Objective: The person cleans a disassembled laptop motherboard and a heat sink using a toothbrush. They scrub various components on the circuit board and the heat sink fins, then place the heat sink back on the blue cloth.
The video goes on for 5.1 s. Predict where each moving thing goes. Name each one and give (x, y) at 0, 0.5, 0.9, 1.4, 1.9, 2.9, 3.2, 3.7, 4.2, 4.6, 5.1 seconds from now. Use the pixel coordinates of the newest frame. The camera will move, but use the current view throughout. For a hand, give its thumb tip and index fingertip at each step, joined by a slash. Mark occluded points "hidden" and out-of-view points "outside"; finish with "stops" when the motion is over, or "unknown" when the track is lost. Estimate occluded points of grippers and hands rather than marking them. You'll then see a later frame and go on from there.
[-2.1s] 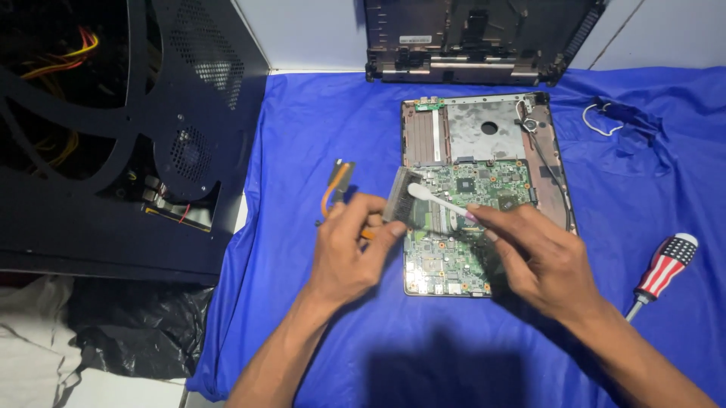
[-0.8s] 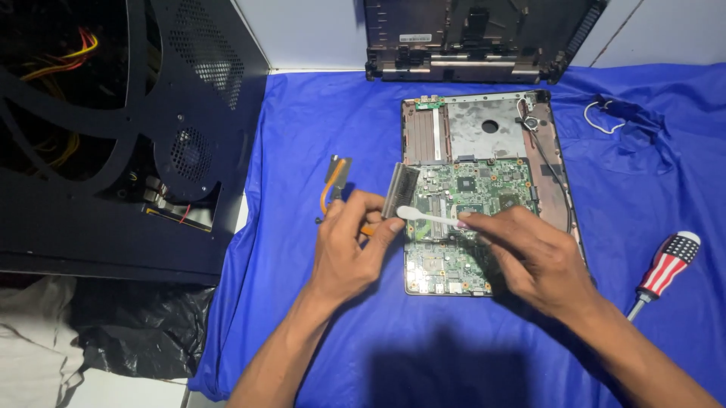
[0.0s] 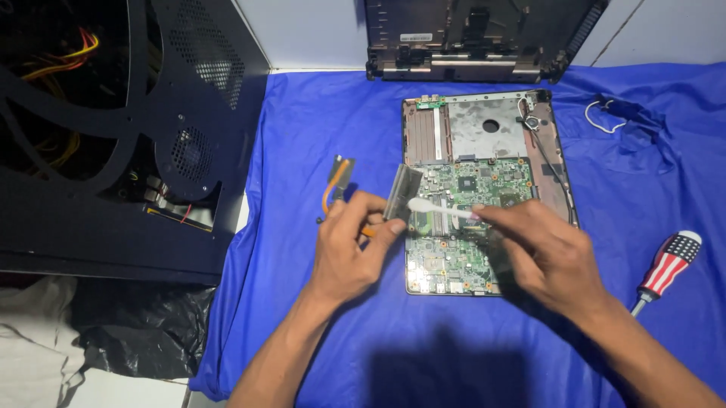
white and purple toothbrush: (463, 213) (463, 210) (454, 223) (509, 190) (481, 214) (500, 163) (525, 168) (515, 232) (468, 250) (499, 273) (470, 256)
heat sink with copper pipe: (362, 219) (366, 221) (372, 224) (327, 212) stops
left hand: (399, 220)/(389, 224) (404, 223)/(393, 226) (412, 228)/(402, 228) (390, 215)/(373, 221) (399, 225)/(370, 214) (420, 236)/(400, 186) (421, 237)/(401, 186) (421, 237)/(401, 186) (420, 234)/(401, 185) (422, 237)/(403, 187) (416, 232)/(402, 187)
right hand: (512, 235)/(482, 213) (513, 233)/(480, 211) (497, 242)/(471, 223) (537, 210)/(518, 181) (513, 222)/(489, 213) (532, 172)/(508, 157) (561, 182)/(536, 165) (552, 252)/(524, 230) (473, 308)/(475, 261) (543, 314)/(514, 278) (512, 277)/(479, 253)

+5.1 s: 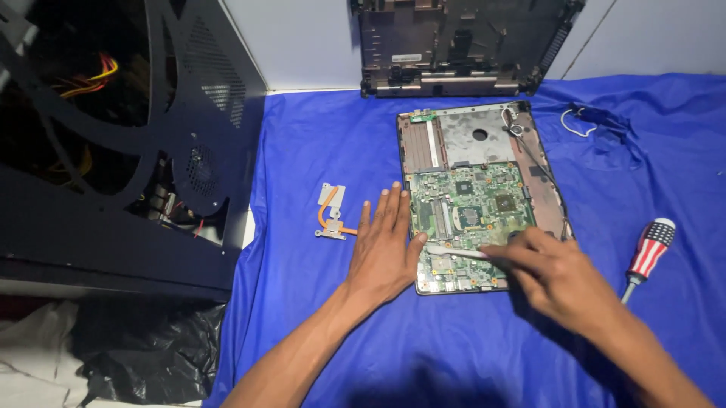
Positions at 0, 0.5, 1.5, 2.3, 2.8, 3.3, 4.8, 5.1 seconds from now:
white and purple toothbrush: (475, 254) (502, 278) (511, 289) (532, 260) (537, 282) (553, 288) (571, 220) (567, 203)
right hand: (516, 270)/(483, 250) (541, 299)/(512, 277) (551, 321)/(523, 291) (571, 294)/(545, 260) (579, 307)/(552, 286) (591, 312)/(564, 292) (601, 250)/(586, 221) (596, 220)/(577, 203)

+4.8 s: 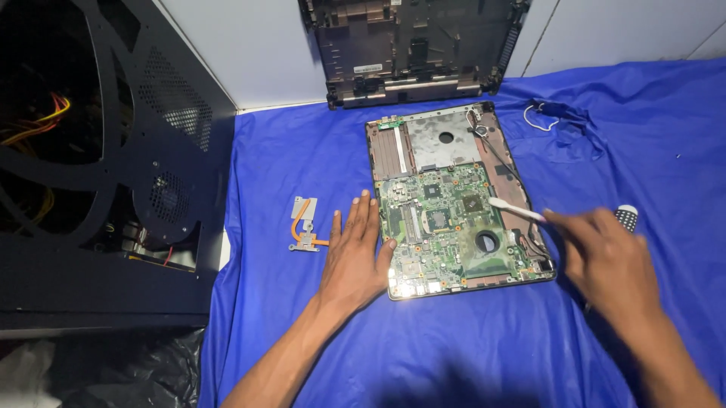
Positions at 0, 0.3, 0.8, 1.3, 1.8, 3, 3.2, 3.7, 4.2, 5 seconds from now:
white and purple toothbrush: (534, 215) (530, 199) (509, 217) (500, 197) (499, 199) (457, 169) (457, 167) (437, 167) (413, 210) (425, 255)
left hand: (393, 241)/(375, 199) (394, 241)/(376, 199) (392, 240)/(374, 199) (391, 240)/(374, 199) (392, 240)/(374, 200) (391, 241)/(372, 199) (392, 241)/(372, 200) (390, 242)/(370, 200) (390, 242)/(369, 203) (378, 273)/(372, 212)
right hand: (565, 243)/(548, 215) (558, 213)/(539, 198) (509, 257)/(513, 227) (506, 236)/(507, 205) (510, 245)/(509, 208) (483, 171)/(463, 166) (485, 170)/(465, 165) (467, 171)/(446, 162) (451, 215)/(417, 205) (462, 265)/(434, 251)

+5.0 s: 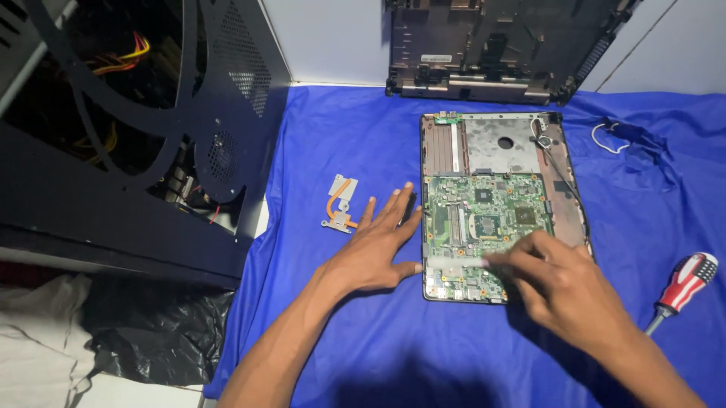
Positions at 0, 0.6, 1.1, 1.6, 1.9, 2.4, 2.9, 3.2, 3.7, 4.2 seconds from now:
white and purple toothbrush: (475, 262) (456, 320) (450, 309) (510, 293) (514, 294) (518, 264) (493, 266) (502, 259) (487, 205) (483, 188)
right hand: (513, 278)/(486, 259) (481, 369)/(469, 336) (466, 357)/(464, 319) (564, 331)/(523, 290) (557, 326)/(524, 290) (550, 290)/(532, 260) (526, 291)/(498, 267) (536, 284)/(511, 257) (515, 215)/(495, 201) (507, 201)/(490, 185)

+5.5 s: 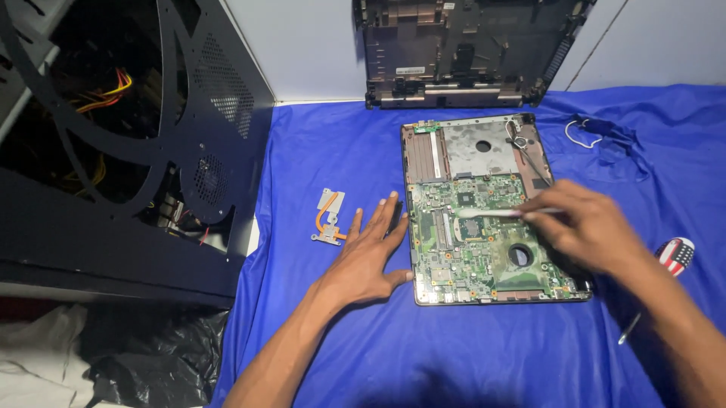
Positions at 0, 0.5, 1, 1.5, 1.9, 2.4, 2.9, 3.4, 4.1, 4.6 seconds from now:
white and purple toothbrush: (508, 213) (550, 207) (553, 199) (582, 206) (559, 236) (549, 243) (547, 243) (537, 233) (509, 222) (494, 245)
right hand: (530, 219)/(519, 211) (575, 216)/(564, 207) (575, 207)/(564, 197) (606, 219)/(595, 207) (567, 257)/(573, 248) (549, 270)/(558, 259) (547, 276)/(556, 263) (571, 264)/(557, 246) (530, 224)/(526, 221) (513, 246)/(510, 240)

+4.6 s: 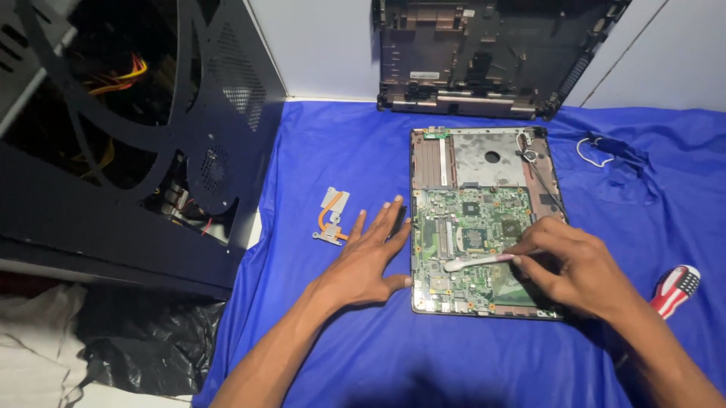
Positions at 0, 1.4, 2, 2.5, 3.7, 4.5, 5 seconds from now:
white and purple toothbrush: (497, 258) (555, 201) (512, 191) (463, 196) (497, 277) (485, 304) (528, 290)
right hand: (516, 261)/(513, 254) (571, 204)/(589, 208) (527, 194)/(534, 193) (481, 200)/(474, 198) (524, 286)/(511, 276) (516, 319)/(500, 305) (561, 310)/(542, 297)

